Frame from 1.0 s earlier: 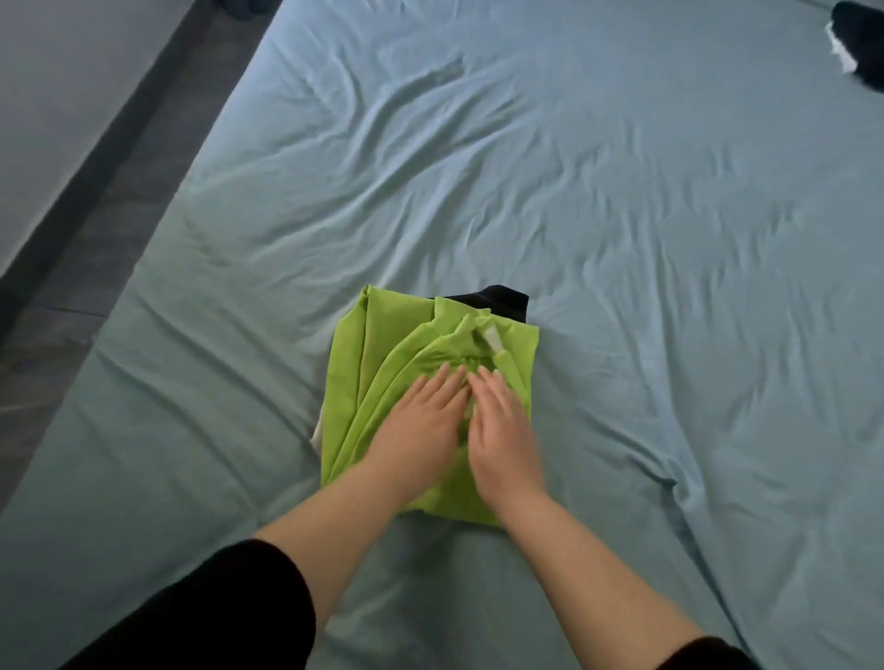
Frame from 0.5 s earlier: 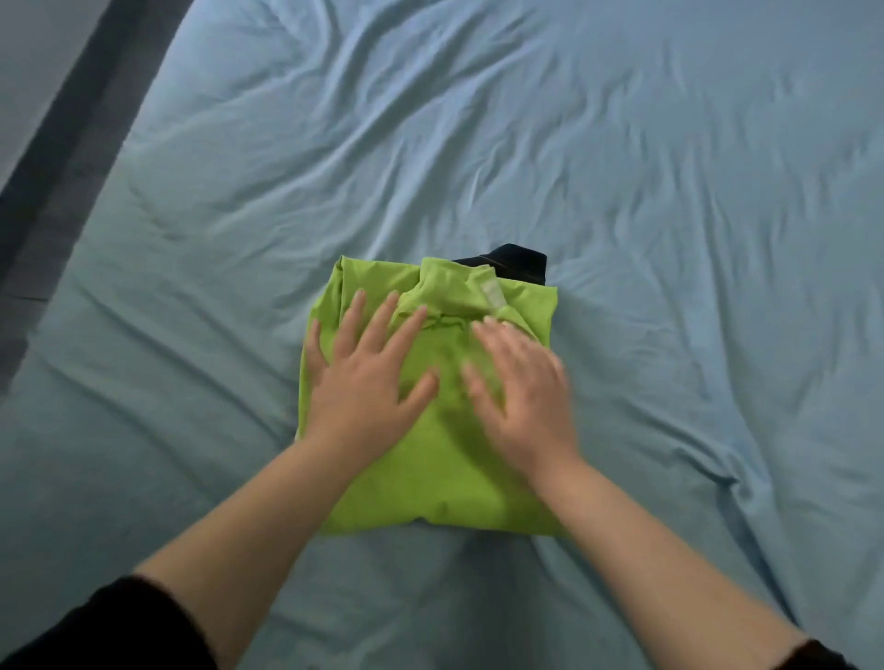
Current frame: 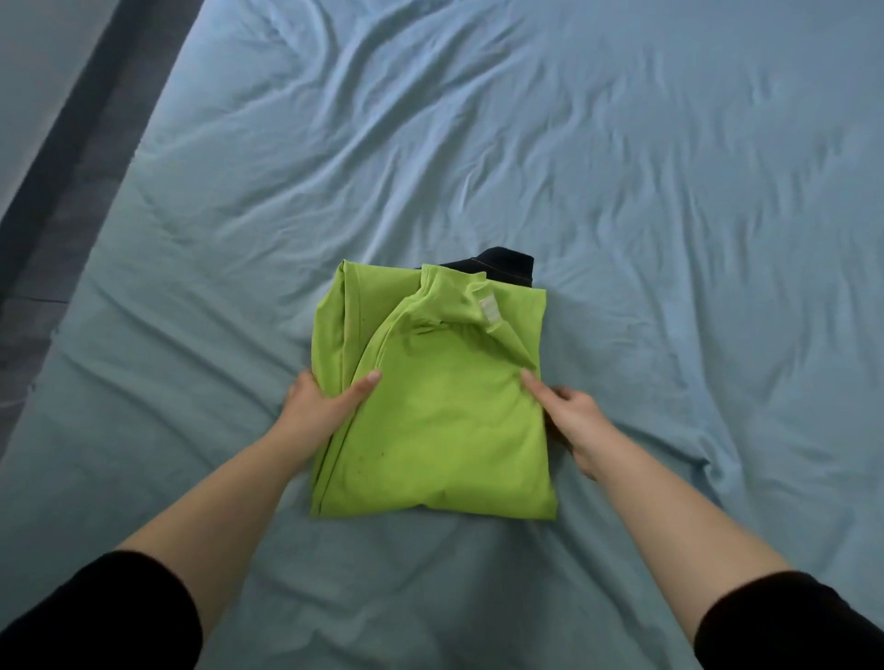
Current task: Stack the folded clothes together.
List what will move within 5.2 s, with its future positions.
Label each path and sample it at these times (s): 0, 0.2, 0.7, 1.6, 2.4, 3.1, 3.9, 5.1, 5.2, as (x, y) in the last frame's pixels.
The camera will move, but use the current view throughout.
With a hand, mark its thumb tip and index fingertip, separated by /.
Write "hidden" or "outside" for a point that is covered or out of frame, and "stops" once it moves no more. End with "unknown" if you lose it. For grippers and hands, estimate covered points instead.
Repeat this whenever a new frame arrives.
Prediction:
folded clothes stack topped by lime green shirt: (434, 391) (440, 388) (498, 642) hidden hidden hidden outside outside outside
left hand: (380, 373)/(323, 369) (413, 365)/(342, 364) (438, 612)/(407, 562) unknown
right hand: (512, 378)/(518, 399) (494, 360)/(497, 389) (633, 581)/(596, 600) unknown

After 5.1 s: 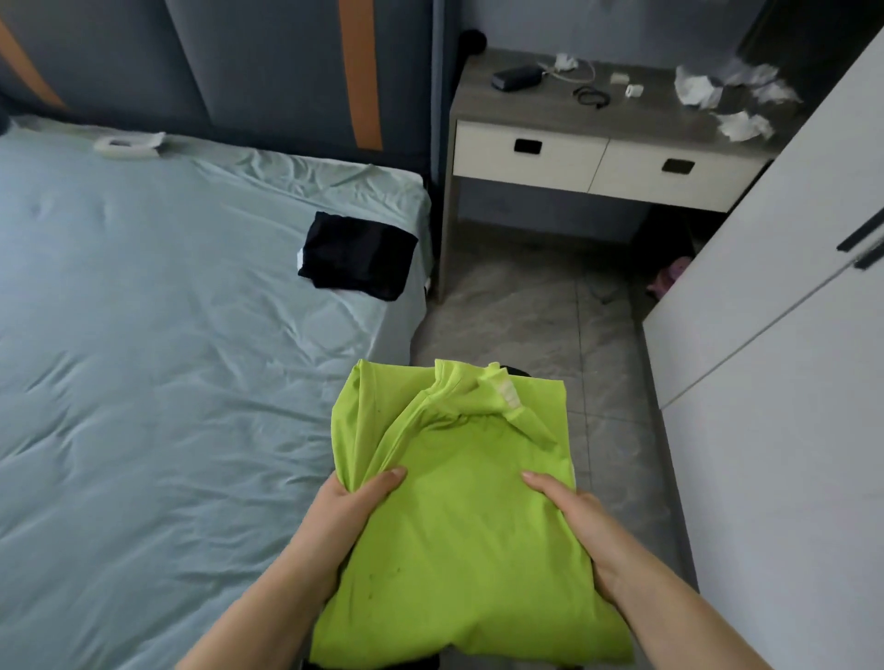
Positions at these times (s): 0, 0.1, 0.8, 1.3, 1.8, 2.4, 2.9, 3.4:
folded clothes stack topped by lime green shirt: (461, 514) (447, 450) (435, 249) (372, 237) (340, 217) (359, 231) (368, 239) (364, 239)
left hand: (403, 471)/(394, 461) (396, 410)/(389, 407) (396, 226)/(386, 243) (334, 237)/(327, 252) (312, 217)/(303, 246) (346, 250)/(341, 266) (355, 246)/(346, 271) (353, 236)/(330, 239)
right hand: (521, 480)/(509, 488) (503, 421)/(494, 437) (458, 220)/(466, 242) (381, 212)/(385, 228) (343, 193)/(348, 208) (345, 194)/(357, 217) (376, 220)/(382, 225) (352, 226)/(337, 225)

